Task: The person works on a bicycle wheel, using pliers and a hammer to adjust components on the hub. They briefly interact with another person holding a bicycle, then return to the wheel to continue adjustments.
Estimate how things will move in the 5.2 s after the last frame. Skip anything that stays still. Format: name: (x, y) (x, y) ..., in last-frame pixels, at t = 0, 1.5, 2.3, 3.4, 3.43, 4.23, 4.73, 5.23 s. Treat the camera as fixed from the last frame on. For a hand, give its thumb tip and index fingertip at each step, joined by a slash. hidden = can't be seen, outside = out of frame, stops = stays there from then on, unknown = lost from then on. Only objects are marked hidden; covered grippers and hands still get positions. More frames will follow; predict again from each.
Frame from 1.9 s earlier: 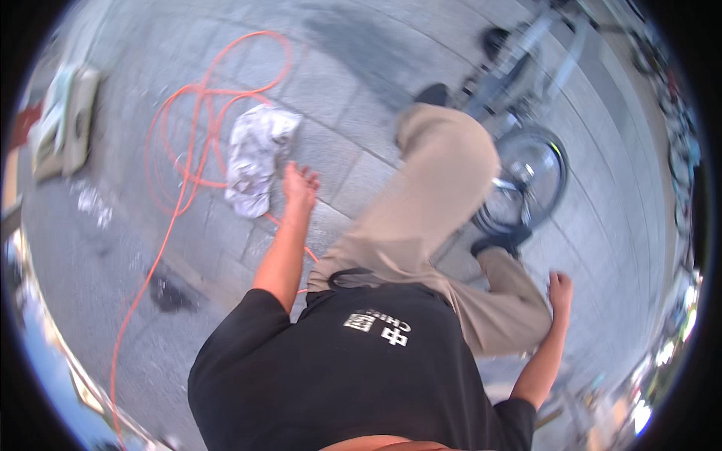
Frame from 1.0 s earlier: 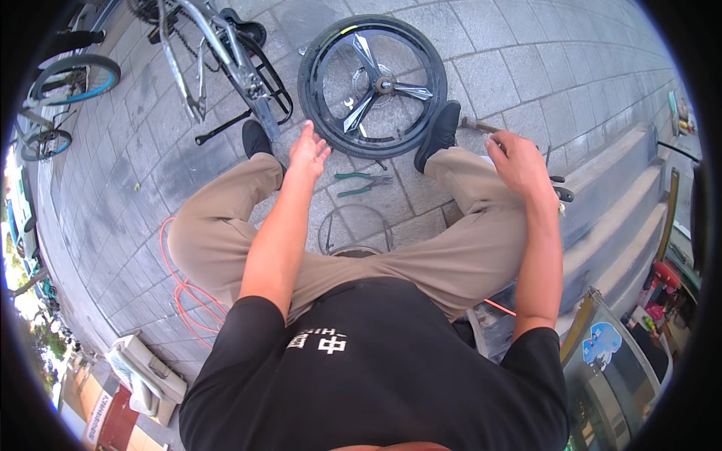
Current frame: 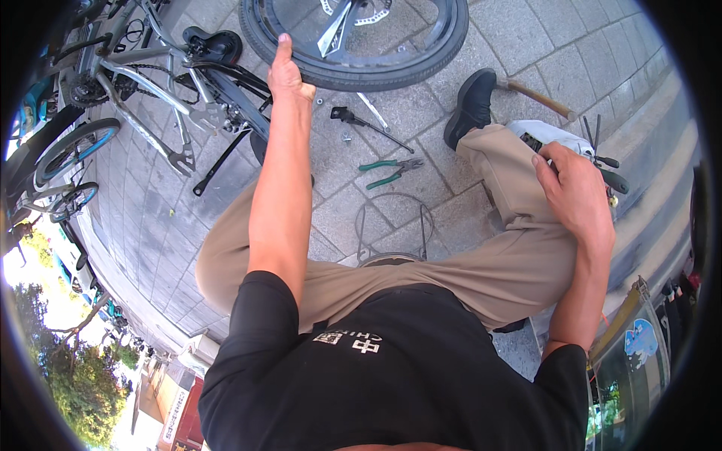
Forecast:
three-spoke bicycle wheel: (354, 17) (359, 54) stops
left hand: (284, 37)/(292, 35) (341, 124)/(345, 137) (360, 160)/(347, 127) (315, 240)/(313, 208) (316, 236)/(314, 204) (313, 190)/(312, 163) (309, 193)/(304, 166) (311, 195)/(305, 167)
right hand: (542, 161)/(549, 163) (434, 191)/(436, 176) (492, 38)/(496, 27) (421, 72)/(440, 44) (394, 87)/(412, 57) (526, 241)/(520, 238) (555, 229)/(555, 225) (573, 180)/(571, 179)

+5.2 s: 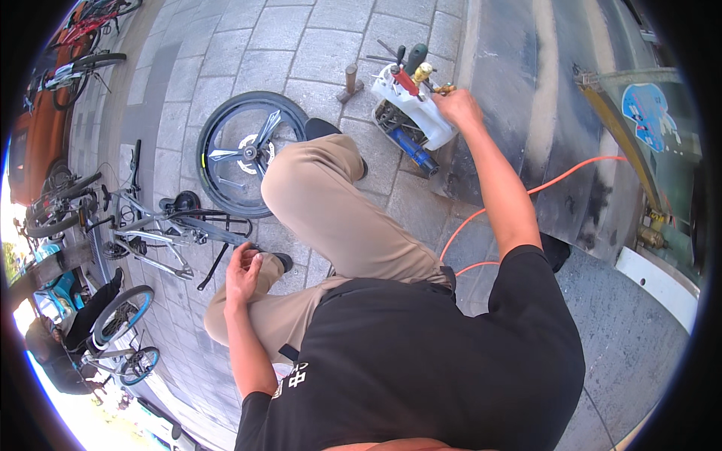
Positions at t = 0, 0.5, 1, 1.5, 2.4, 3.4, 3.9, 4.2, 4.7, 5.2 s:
thin metal rod: hidden (454, 76) (193, 238) (195, 185) (259, 144) (263, 143) (262, 142) (257, 90) (514, 99) (485, 152)
left hand: (259, 257)/(249, 243) (264, 258)/(256, 246) (168, 264)/(176, 248) (148, 261)/(152, 246) (209, 268)/(196, 253) (210, 273)/(196, 257) (213, 277)/(201, 262) (211, 268)/(200, 254) (234, 258)/(229, 246) (212, 258)/(211, 250)
right hand: (439, 97)/(445, 98) (495, 86)/(492, 92) (210, 212)/(220, 206) (200, 176)/(202, 175) (263, 139)/(263, 137) (270, 142)/(266, 138) (273, 139)/(269, 138) (257, 87)/(259, 84) (511, 115)/(509, 117) (485, 155)/(488, 157)

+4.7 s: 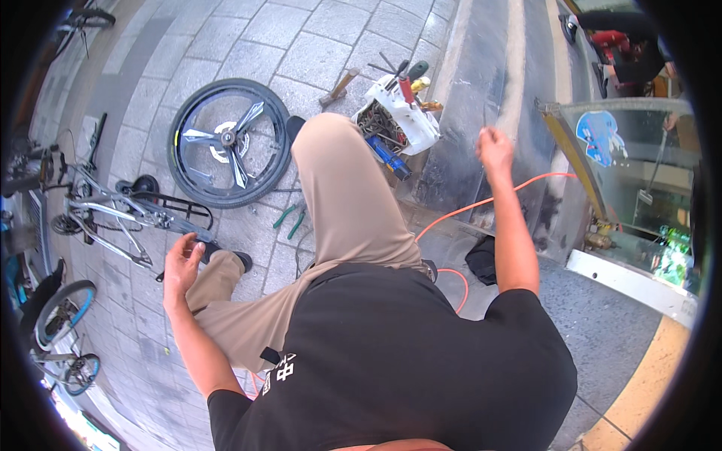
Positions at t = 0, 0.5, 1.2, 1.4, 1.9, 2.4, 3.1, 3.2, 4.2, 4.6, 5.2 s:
three-spoke bicycle wheel: (230, 142) (230, 142) (230, 142) (230, 142) (230, 142) (230, 150) (199, 139) (193, 139) (232, 154) (248, 152) (255, 152)
wooden-handled hammer: (340, 88) (340, 88) (340, 88) (332, 90) (321, 52) (320, 61) stops
thin metal rod: (485, 117) (446, 166) hidden hidden hidden hidden hidden hidden hidden hidden hidden
left hand: (201, 247)/(195, 234) (177, 244)/(175, 237) (227, 249)/(220, 241) (233, 246)/(225, 237) (236, 229)/(230, 230) (223, 196)/(225, 200) (147, 149)/(153, 144) (139, 146)/(146, 143) (201, 184)/(205, 181) (231, 195)/(234, 193) (311, 219)/(293, 208)
right hand: (481, 130)/(478, 132) (446, 168)/(448, 170) (353, 127)/(365, 114) (336, 73)/(347, 80) (325, 36)/(329, 40) (331, 42)/(340, 40) stops

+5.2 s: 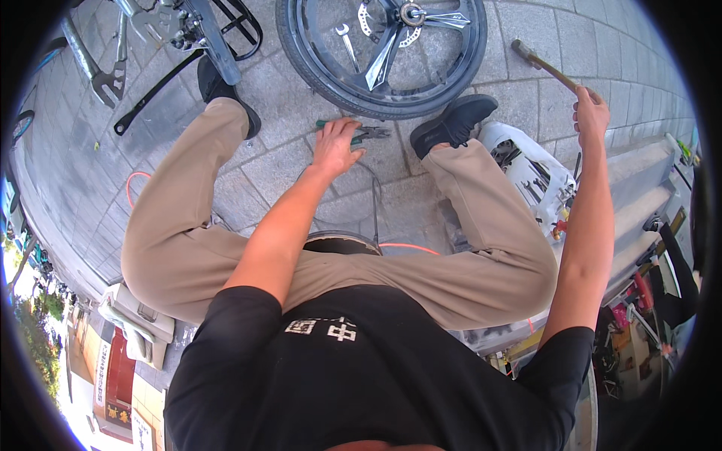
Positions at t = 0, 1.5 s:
green-handled pliers: (359, 133) (325, 159)
left hand: (362, 151)/(357, 122) (370, 162)/(372, 156)

